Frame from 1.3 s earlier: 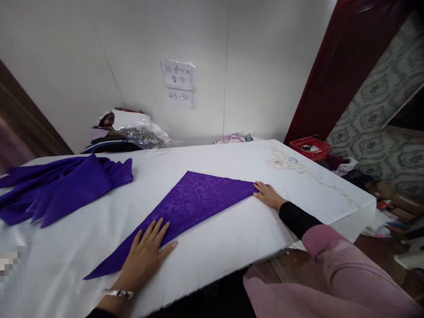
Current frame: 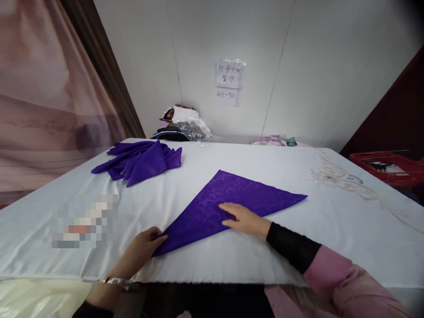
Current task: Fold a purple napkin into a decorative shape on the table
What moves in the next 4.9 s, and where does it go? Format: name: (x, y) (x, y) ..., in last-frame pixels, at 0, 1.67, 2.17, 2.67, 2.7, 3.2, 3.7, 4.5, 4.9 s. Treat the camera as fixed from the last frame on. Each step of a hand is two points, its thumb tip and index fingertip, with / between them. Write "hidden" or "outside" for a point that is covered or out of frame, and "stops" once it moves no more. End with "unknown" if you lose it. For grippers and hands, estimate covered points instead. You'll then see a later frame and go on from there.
purple triangular folded napkin: (222, 199) (221, 213) (218, 207) (218, 202) (218, 202) (224, 200) (225, 206) (221, 208) (224, 194)
right hand: (224, 223)/(218, 205) (220, 170)/(219, 172) (209, 196)/(209, 186) (187, 260)/(182, 225) (183, 264)/(179, 228) (190, 229)/(180, 233) (183, 281)/(180, 252) (261, 187)/(261, 185) (262, 182)/(262, 183)

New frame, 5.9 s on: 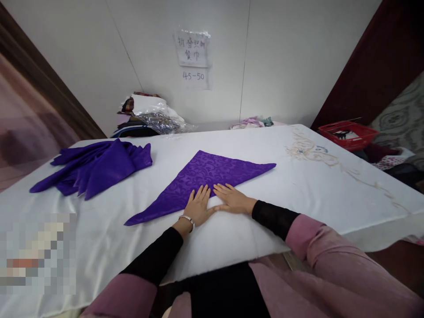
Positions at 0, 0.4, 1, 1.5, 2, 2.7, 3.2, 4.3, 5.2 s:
left hand: (217, 206)/(210, 190) (218, 206)/(210, 190) (217, 207)/(210, 190) (210, 193)/(211, 194) (204, 197)/(204, 200) (201, 199)/(202, 201) (170, 211)/(170, 213) (132, 224)/(131, 224) (133, 225)/(131, 233)
right hand: (215, 210)/(212, 190) (242, 194)/(239, 180) (276, 170)/(271, 169) (215, 192)/(216, 193) (239, 186)/(242, 187) (210, 198)/(212, 198) (230, 189)/(232, 190) (198, 205)/(197, 207) (197, 206)/(199, 207)

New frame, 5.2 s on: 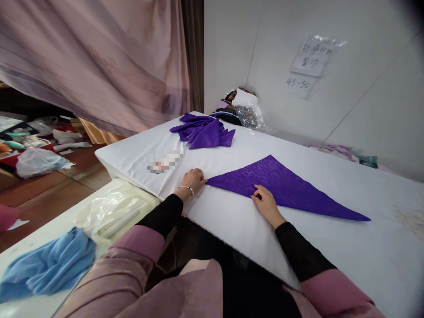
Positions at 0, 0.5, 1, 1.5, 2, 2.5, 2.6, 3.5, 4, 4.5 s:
purple triangular folded napkin: (271, 183) (270, 181) (271, 182) (270, 182) (268, 181) (267, 180) (267, 179) (266, 179) (269, 178) (268, 175)
left hand: (208, 178)/(203, 183) (233, 189)/(241, 187) (249, 213)/(246, 192) (225, 202)/(221, 184) (220, 188)/(213, 183) (243, 189)/(237, 190) (236, 189)/(232, 190) (226, 187)/(221, 189) (243, 188)/(238, 190) (242, 189)/(240, 190)
right hand: (253, 196)/(254, 197) (253, 196)/(253, 197) (253, 196)/(253, 197) (253, 196)/(254, 198) (253, 196)/(253, 197) (253, 196)/(253, 196) (253, 196)/(253, 197) (246, 193)/(245, 184) (252, 188)/(254, 182) (267, 197)/(265, 188)

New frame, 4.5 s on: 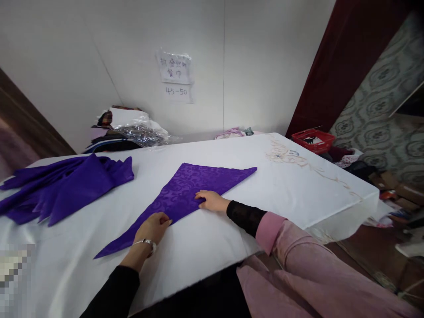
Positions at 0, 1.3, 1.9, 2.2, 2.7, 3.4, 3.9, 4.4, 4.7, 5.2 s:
left hand: (170, 219)/(169, 223) (212, 204)/(212, 195) (212, 204)/(210, 194) (214, 204)/(210, 194) (215, 205)/(211, 194) unknown
right hand: (199, 207)/(193, 200) (251, 172)/(248, 174) (253, 175)/(250, 176) (253, 173)/(251, 175) (226, 192)/(223, 182) (222, 183)/(221, 176) (231, 192)/(227, 180) (242, 179)/(240, 170) (262, 164)/(261, 161) (254, 169)/(253, 171)

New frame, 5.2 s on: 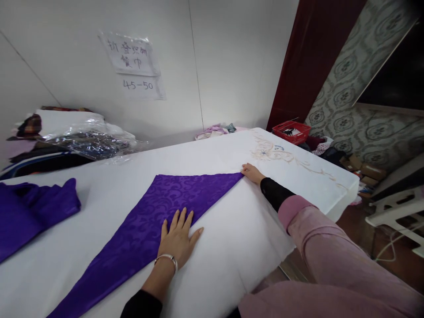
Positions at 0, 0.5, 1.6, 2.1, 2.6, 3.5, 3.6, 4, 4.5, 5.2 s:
right hand: (241, 172)/(240, 174) (243, 172)/(243, 172) (230, 187)/(229, 172) (241, 177)/(241, 164) (236, 180)/(236, 164) (243, 168)/(244, 158) (243, 166)/(244, 157) (224, 196)/(218, 185) (230, 178)/(228, 170) (226, 194)/(222, 183)

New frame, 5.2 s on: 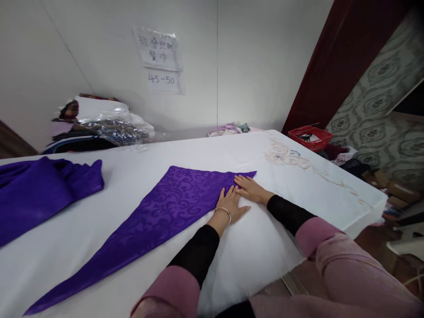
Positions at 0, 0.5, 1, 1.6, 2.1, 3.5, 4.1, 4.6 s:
purple triangular folded napkin: (176, 196) (178, 200) (179, 204) stops
left hand: (251, 206)/(240, 190) (246, 218)/(232, 197) (234, 238)/(220, 212) (163, 256)/(163, 238) (59, 308)/(77, 294) (204, 265)/(191, 229) (151, 293)/(135, 259) outside/(79, 291)

